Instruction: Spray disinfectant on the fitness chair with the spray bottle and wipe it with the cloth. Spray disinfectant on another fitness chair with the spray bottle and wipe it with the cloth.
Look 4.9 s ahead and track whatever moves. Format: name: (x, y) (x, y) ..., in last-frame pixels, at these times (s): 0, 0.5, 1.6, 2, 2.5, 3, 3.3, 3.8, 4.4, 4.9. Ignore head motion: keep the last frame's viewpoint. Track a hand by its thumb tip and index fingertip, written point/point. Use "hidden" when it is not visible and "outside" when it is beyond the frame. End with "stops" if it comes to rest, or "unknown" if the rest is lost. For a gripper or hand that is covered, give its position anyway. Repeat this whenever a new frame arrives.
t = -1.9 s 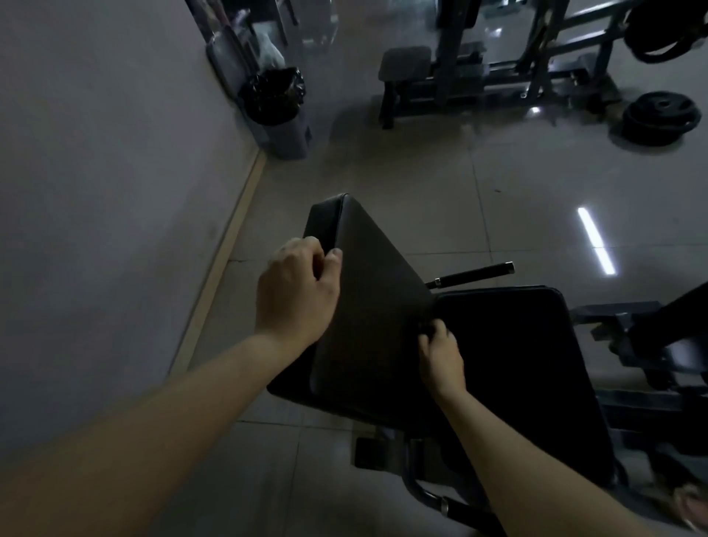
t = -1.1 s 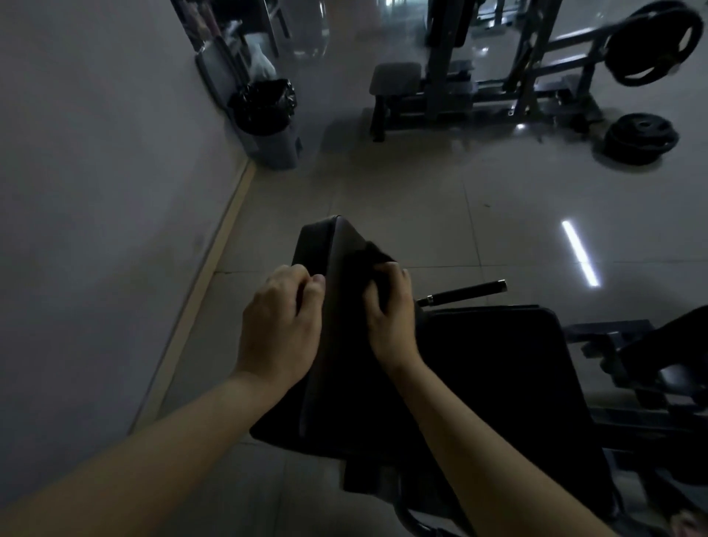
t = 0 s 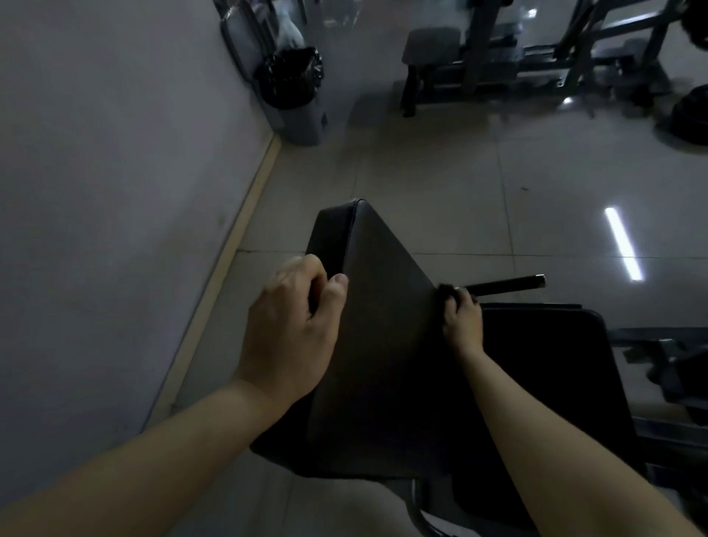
black cloth: (447, 295) (349, 201) (379, 410) (535, 527) outside outside outside outside hidden hidden
left hand: (339, 272)/(324, 304) (331, 267)/(327, 301) (337, 293)/(318, 307) (502, 512)/(501, 452) outside outside outside outside unknown
right hand: (450, 298)/(448, 291) (354, 220)/(349, 197) (359, 451)/(359, 405) (541, 528)/(524, 508) outside outside outside outside unknown

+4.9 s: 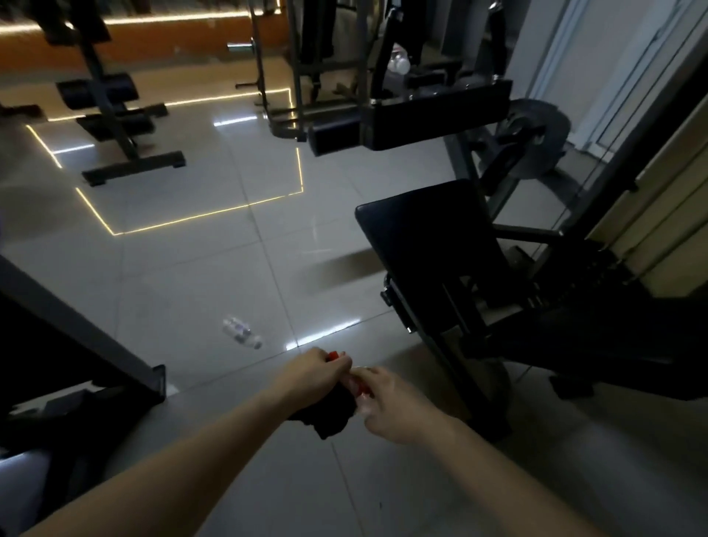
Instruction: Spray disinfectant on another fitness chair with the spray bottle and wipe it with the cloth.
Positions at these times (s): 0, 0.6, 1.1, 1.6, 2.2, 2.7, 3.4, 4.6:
black cloth: (329, 412) (381, 288) (377, 313) (376, 329) (365, 323) (357, 314) (364, 305) (381, 321)
pink spray bottle with white and red nozzle: (354, 384) (411, 339) (411, 399) (402, 406) (390, 369) (380, 345) (379, 335) (399, 367)
left hand: (350, 353)/(337, 382) (409, 269)/(390, 280) (385, 305)/(384, 302) (378, 324)/(382, 323) (368, 317)/(371, 316) (363, 307)/(363, 306) (366, 298)/(365, 296) (381, 318)/(380, 310)
right hand: (365, 408)/(348, 372) (400, 310)/(401, 294) (413, 337)/(420, 345) (402, 345)/(401, 350) (385, 312)/(386, 316) (372, 296)/(375, 300) (372, 316)/(374, 312) (393, 349)/(395, 351)

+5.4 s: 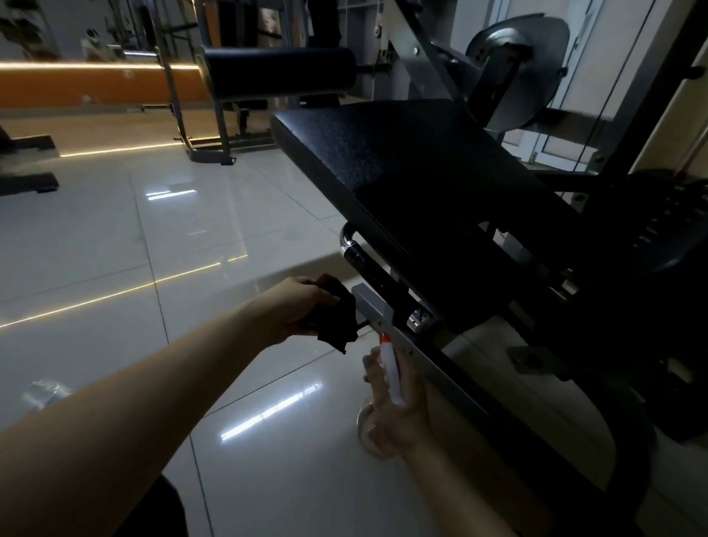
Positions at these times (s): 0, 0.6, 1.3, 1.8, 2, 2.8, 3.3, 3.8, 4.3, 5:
black cloth: (335, 314) (296, 295) (320, 307) (359, 350) (355, 352) (310, 366) (303, 372) (431, 368) (373, 328) (394, 319)
pink spray bottle with white and red nozzle: (379, 407) (339, 369) (404, 383) (482, 455) (465, 471) (351, 493) stops
left hand: (335, 301)/(332, 294) (299, 280)/(295, 271) (325, 290)/(322, 278) (362, 332)/(374, 325) (363, 336)/(369, 323) (320, 338)/(316, 337) (322, 353)/(324, 341) (398, 359)/(427, 319) (363, 314)/(365, 305) (393, 314)/(405, 313)
right hand: (364, 361)/(368, 354) (332, 301)/(336, 291) (388, 279)/(388, 284) (444, 353)/(441, 353) (437, 375)/(445, 355) (329, 439)/(344, 443) (371, 462)/(368, 443) (469, 358)/(466, 336) (401, 305)/(417, 298) (404, 311)/(407, 304)

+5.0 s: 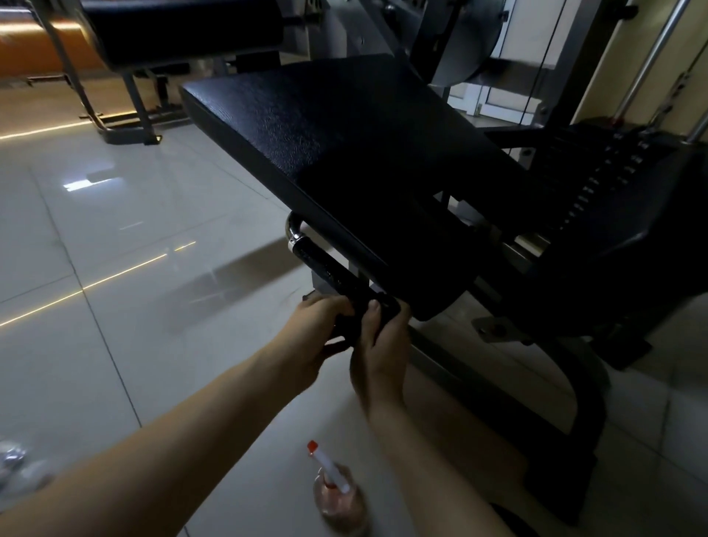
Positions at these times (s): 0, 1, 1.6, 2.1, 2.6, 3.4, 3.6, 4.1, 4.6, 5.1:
black cloth: (356, 318) (381, 351) (357, 307) (367, 339) (380, 351) (366, 351) (367, 348) (372, 337) (374, 323) (368, 332)
left hand: (354, 313)/(367, 309) (371, 330)/(382, 326) (351, 290)/(344, 301) (361, 292)/(370, 299) (376, 283)/(389, 298) (378, 278)/(374, 309) (379, 276)/(364, 305) (356, 291)/(368, 307) (355, 285)/(372, 318) (365, 285)/(374, 313)
right hand: (366, 308)/(368, 298) (400, 329)/(409, 302) (374, 280)/(365, 304) (377, 310)/(375, 295) (389, 315)/(375, 320) (388, 291)/(376, 295) (388, 292)/(376, 302) (389, 317)/(387, 305) (363, 343)/(358, 340) (381, 297)/(372, 295)

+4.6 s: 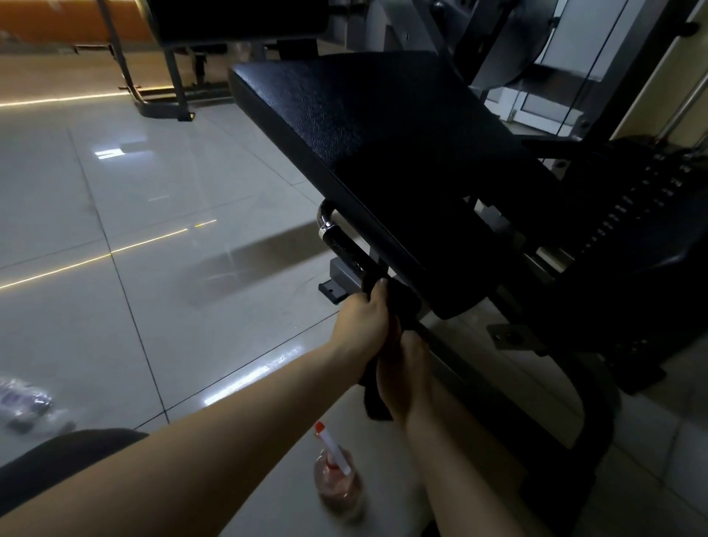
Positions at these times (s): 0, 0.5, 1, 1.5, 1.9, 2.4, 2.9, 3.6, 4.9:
black cloth: (395, 316) (389, 324) (392, 346) (387, 340) (395, 313) (375, 282) (385, 297) (367, 266) (347, 272)
left hand: (381, 277)/(393, 311) (391, 278)/(395, 306) (387, 278)/(398, 309) (388, 294)/(393, 307) (371, 285)/(377, 299) (390, 253)/(365, 258) (359, 251)/(378, 262) (361, 269)/(371, 267) (314, 212)/(329, 227)
right hand: (382, 334)/(377, 331) (405, 292)/(395, 289) (403, 303)/(394, 307) (401, 308)/(382, 321) (419, 266)/(423, 273) (404, 260)/(390, 255) (429, 221)/(428, 215) stops

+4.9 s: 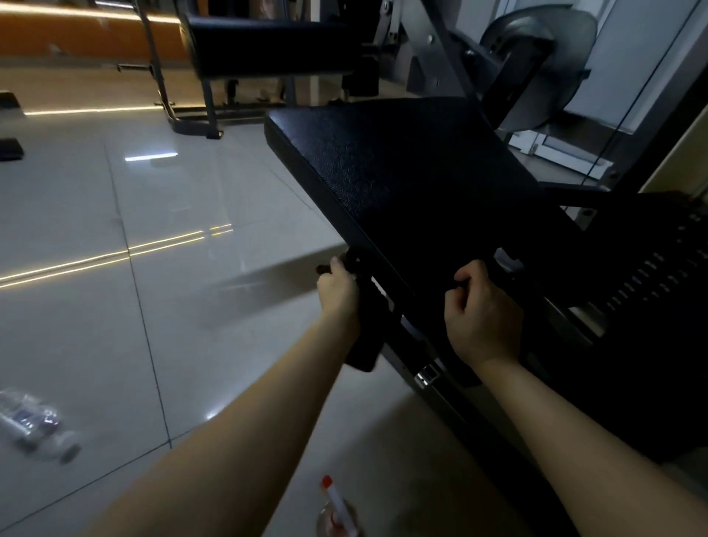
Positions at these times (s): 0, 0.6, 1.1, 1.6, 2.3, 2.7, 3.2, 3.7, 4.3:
black cloth: (367, 321) (345, 315) (368, 310) (363, 296) (368, 326) (381, 308) (355, 297) (355, 311) (388, 319)
left hand: (338, 260)/(352, 273) (363, 275)/(338, 261) (358, 260)/(363, 262) (379, 292)/(360, 282) (370, 289)/(365, 283) (385, 315)/(381, 298) (402, 337)/(400, 327) (414, 343)/(411, 337) (393, 326)/(392, 321)

